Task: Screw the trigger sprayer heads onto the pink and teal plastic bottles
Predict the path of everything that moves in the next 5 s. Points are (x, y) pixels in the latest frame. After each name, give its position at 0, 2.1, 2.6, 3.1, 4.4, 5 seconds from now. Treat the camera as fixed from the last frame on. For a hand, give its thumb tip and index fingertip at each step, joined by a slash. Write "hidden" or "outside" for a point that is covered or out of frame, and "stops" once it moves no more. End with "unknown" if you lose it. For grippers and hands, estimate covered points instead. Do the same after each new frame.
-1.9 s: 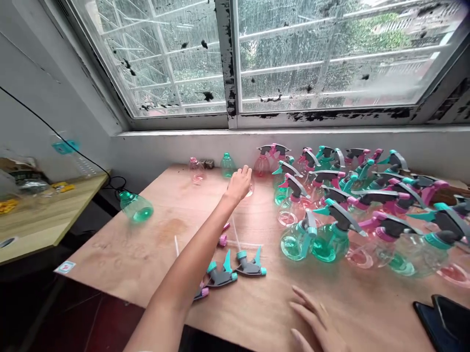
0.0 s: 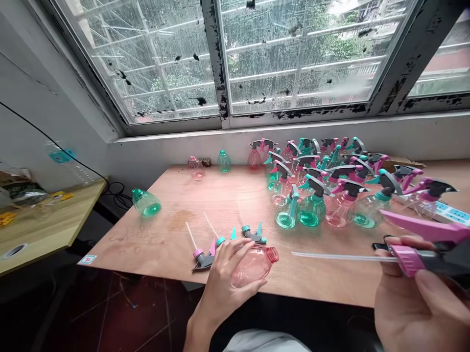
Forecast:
pink translucent plastic bottle: (252, 265) (266, 261) (264, 269) (272, 260) (261, 250) (265, 254)
pink and grey trigger sprayer head: (441, 252) (314, 269) (313, 275) (309, 263) (307, 261) (311, 261)
right hand: (396, 259)/(445, 244) (292, 271)/(291, 268) (292, 285)/(291, 280) (295, 266)/(292, 252) (286, 263)/(287, 257) (291, 263)/(290, 259)

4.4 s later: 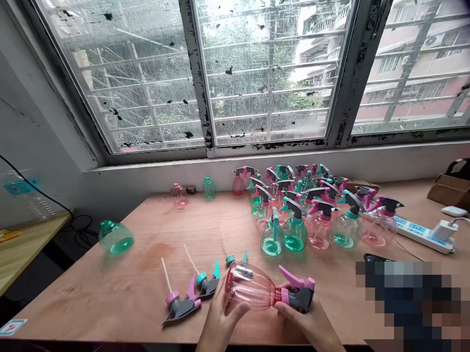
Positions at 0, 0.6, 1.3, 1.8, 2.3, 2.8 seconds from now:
left hand: (248, 300)/(237, 264) (254, 310)/(237, 266) (257, 313)/(232, 263) (254, 311)/(234, 265) stops

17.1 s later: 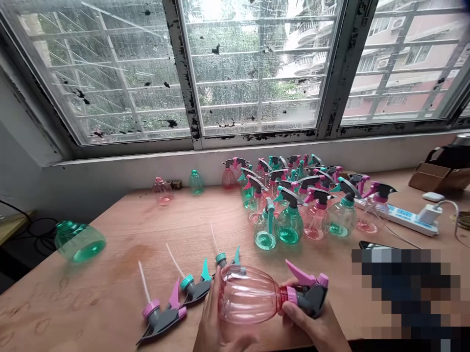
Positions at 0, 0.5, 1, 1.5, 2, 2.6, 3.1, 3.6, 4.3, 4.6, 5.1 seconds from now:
left hand: (245, 329)/(219, 269) (243, 312)/(222, 269) (245, 315)/(224, 269) (248, 321)/(226, 270) (248, 324)/(228, 268) (245, 322)/(227, 269) (245, 325)/(224, 268) (249, 333)/(222, 269) (250, 321)/(222, 268) (251, 331)/(222, 269) (248, 319)/(220, 269)

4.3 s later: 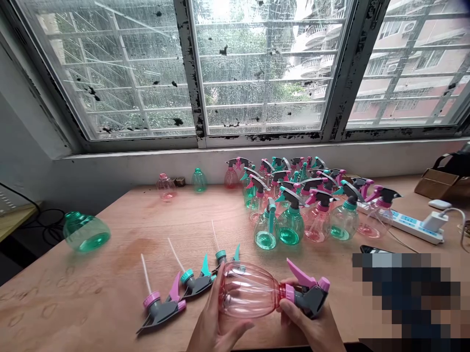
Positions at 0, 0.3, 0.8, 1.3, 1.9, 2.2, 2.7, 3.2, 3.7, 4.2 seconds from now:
left hand: (248, 317)/(221, 264) (248, 326)/(222, 265) (245, 315)/(219, 264) (245, 313)/(219, 264) (246, 317)/(220, 264) (247, 324)/(222, 265) (246, 324)/(220, 265) (246, 326)/(223, 265) (246, 329)/(224, 267) (247, 319)/(218, 263)

